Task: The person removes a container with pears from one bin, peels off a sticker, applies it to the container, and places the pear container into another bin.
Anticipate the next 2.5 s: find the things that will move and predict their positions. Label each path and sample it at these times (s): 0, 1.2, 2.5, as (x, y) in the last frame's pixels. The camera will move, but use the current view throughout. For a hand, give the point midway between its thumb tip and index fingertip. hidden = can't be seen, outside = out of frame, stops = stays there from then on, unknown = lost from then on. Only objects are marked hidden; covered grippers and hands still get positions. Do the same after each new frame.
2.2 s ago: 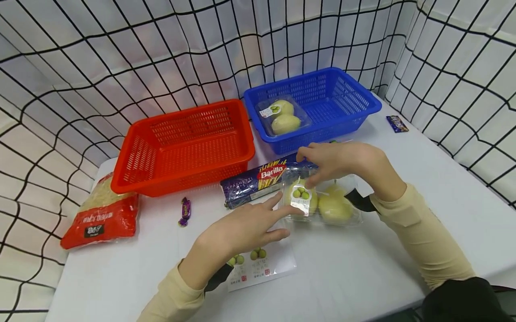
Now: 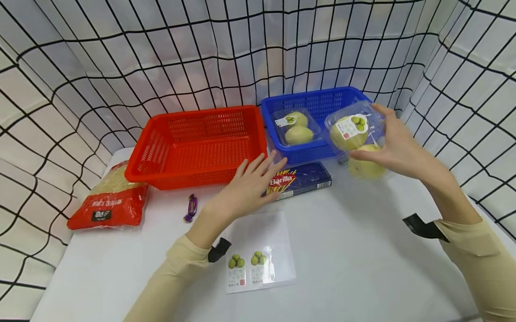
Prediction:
clear plastic container of pears with sticker: (357, 140) (342, 121) (340, 126)
right hand: (350, 131) (327, 103) (327, 114)

